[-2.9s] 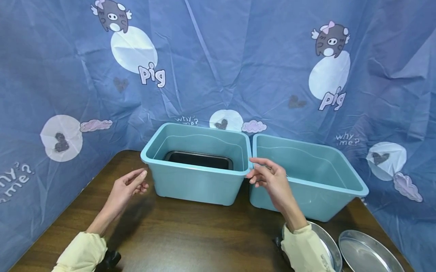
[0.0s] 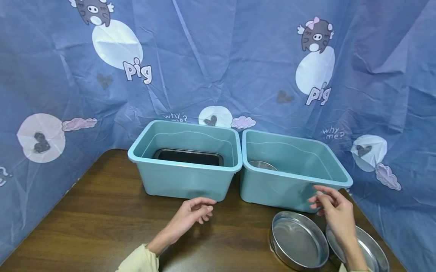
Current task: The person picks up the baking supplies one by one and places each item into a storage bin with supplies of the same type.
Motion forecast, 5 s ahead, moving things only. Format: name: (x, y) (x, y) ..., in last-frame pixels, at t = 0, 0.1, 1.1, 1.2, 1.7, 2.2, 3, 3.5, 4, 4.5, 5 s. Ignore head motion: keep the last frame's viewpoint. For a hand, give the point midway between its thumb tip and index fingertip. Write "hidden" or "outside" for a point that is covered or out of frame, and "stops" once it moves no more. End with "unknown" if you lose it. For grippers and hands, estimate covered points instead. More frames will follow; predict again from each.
left hand: (212, 202) (213, 202) (231, 210) (233, 211) (246, 216) (253, 219) (258, 223) (260, 224) (263, 225) (263, 223) (269, 224)
right hand: (308, 186) (310, 186) (332, 190) (333, 190) (337, 189) (340, 187) (346, 176) (343, 173) stops

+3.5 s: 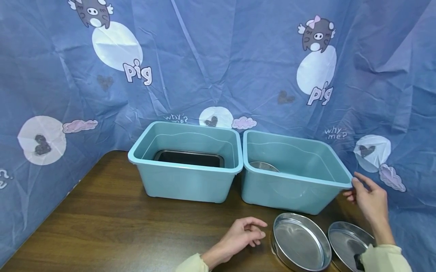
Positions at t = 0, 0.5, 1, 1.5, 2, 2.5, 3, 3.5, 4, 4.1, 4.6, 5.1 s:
round metal sieve: (302, 243) (302, 243) (302, 243) (302, 243) (302, 243) (302, 242) (301, 243) (301, 244) (302, 244) (303, 243) (306, 242) (309, 236)
left hand: (261, 226) (264, 226) (264, 224) (270, 225) (272, 224) (273, 224) (272, 224) (271, 225) (272, 224) (273, 224) (275, 221) (276, 213)

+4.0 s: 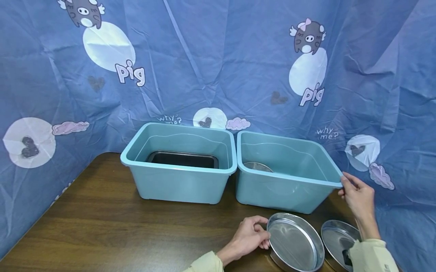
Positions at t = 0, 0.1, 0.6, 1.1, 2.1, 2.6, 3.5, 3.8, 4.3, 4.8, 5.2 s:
round metal sieve: (296, 243) (297, 242) (300, 241) (302, 235) (306, 225) (308, 219) (311, 209) (309, 200) (309, 192) (305, 185) (301, 180)
left hand: (266, 224) (267, 224) (269, 220) (270, 213) (272, 204) (273, 199) (275, 191) (273, 184) (274, 178) (272, 172) (269, 168)

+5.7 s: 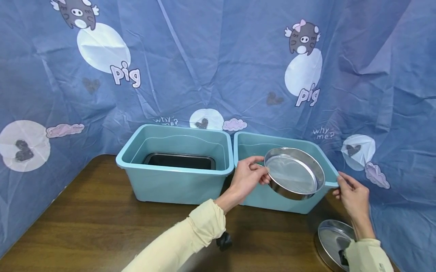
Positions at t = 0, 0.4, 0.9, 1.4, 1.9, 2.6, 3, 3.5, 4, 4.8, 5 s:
round metal sieve: (294, 173) (292, 166) (287, 160) (285, 157) (284, 155) (281, 152) (287, 172) stops
left hand: (264, 162) (263, 157) (259, 153) (257, 150) (257, 148) (257, 145) (260, 147) (268, 156) (278, 166) (284, 188) (285, 195)

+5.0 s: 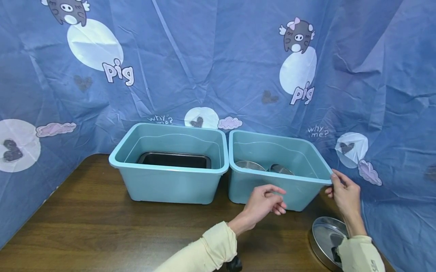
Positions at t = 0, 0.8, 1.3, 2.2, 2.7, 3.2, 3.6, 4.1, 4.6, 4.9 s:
left hand: (280, 193) (289, 208) (294, 215) (307, 227) (308, 226) (309, 226) (312, 228) stops

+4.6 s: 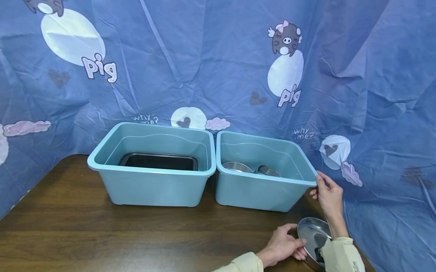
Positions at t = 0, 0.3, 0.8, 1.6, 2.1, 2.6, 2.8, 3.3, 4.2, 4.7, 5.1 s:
round metal sieve: (322, 243) (322, 243) (322, 243) (315, 243) (312, 240) (310, 237) (308, 236) (303, 232) (295, 229) (295, 227) (293, 225)
left hand: (298, 228) (298, 229) (297, 229) (291, 228) (286, 225) (285, 221) (282, 220) (277, 216) (269, 212) (267, 211) (265, 209)

